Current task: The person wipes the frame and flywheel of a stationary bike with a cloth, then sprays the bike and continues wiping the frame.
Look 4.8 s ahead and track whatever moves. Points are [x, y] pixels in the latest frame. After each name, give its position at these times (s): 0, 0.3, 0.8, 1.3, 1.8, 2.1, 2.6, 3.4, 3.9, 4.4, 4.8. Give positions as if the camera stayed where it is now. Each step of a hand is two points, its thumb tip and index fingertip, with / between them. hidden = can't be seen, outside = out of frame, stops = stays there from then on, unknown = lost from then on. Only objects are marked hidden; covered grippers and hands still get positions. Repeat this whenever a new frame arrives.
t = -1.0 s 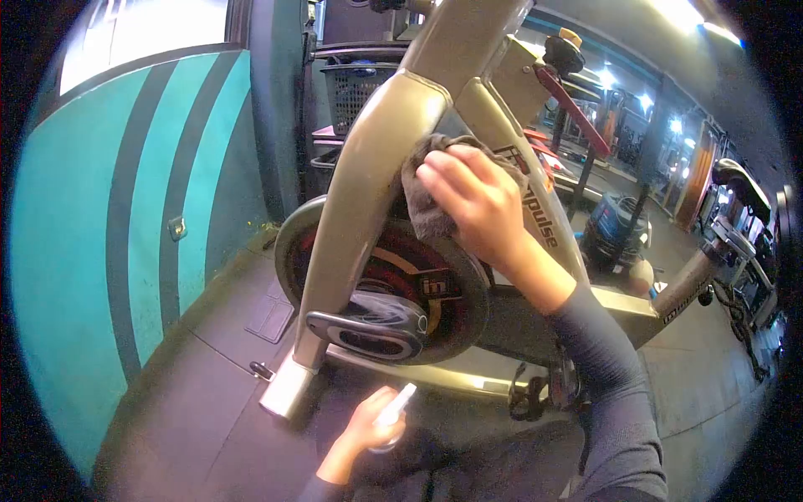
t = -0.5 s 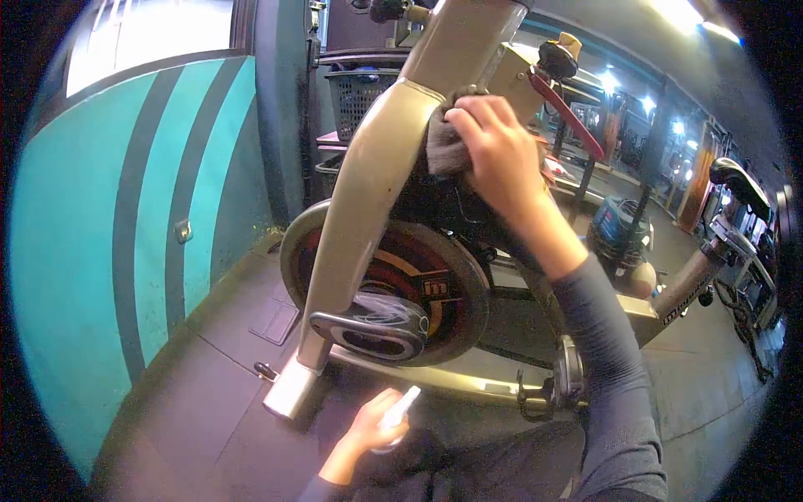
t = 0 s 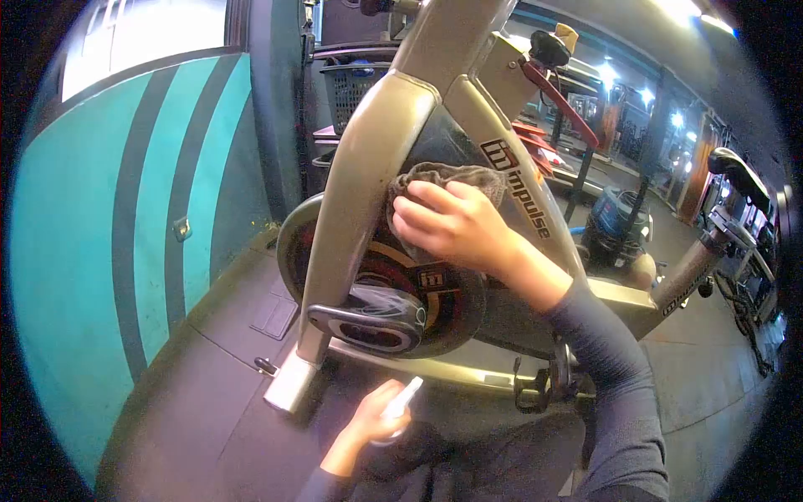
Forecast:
dark gray cloth: [447, 191] [451, 118] [445, 208] [440, 132] [449, 212] [442, 133] [438, 187] [453, 214] [464, 190] [476, 203] [477, 223]
right hand: [417, 230]/[410, 221] [458, 123]/[445, 107] [417, 246]/[407, 237] [451, 148]/[434, 114] [453, 219]/[442, 203] [454, 142]/[441, 124] [443, 189]/[431, 176] [457, 228]/[439, 217] [459, 204]/[448, 179] [476, 203]/[469, 181] [474, 219]/[476, 213]

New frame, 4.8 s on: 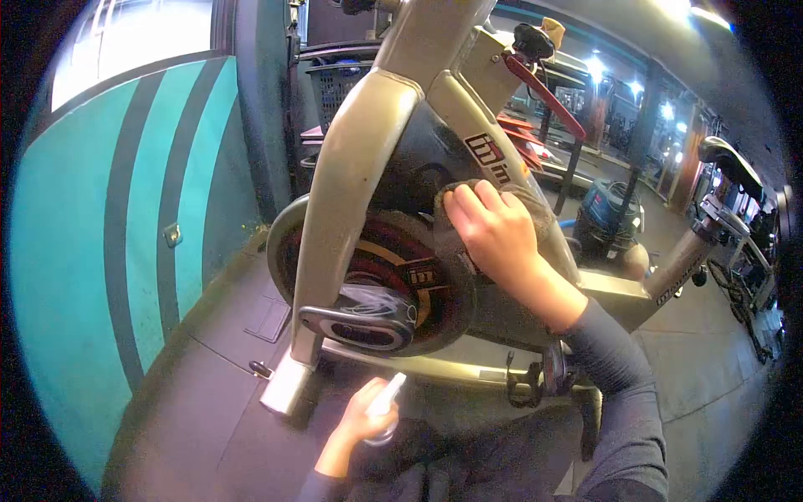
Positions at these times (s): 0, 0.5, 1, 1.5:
dark gray cloth: [463, 218] [446, 201] [457, 187] [476, 238]
right hand: [460, 215]/[462, 208] [445, 199]/[443, 187] [452, 190]/[449, 180] [467, 239]/[469, 232]

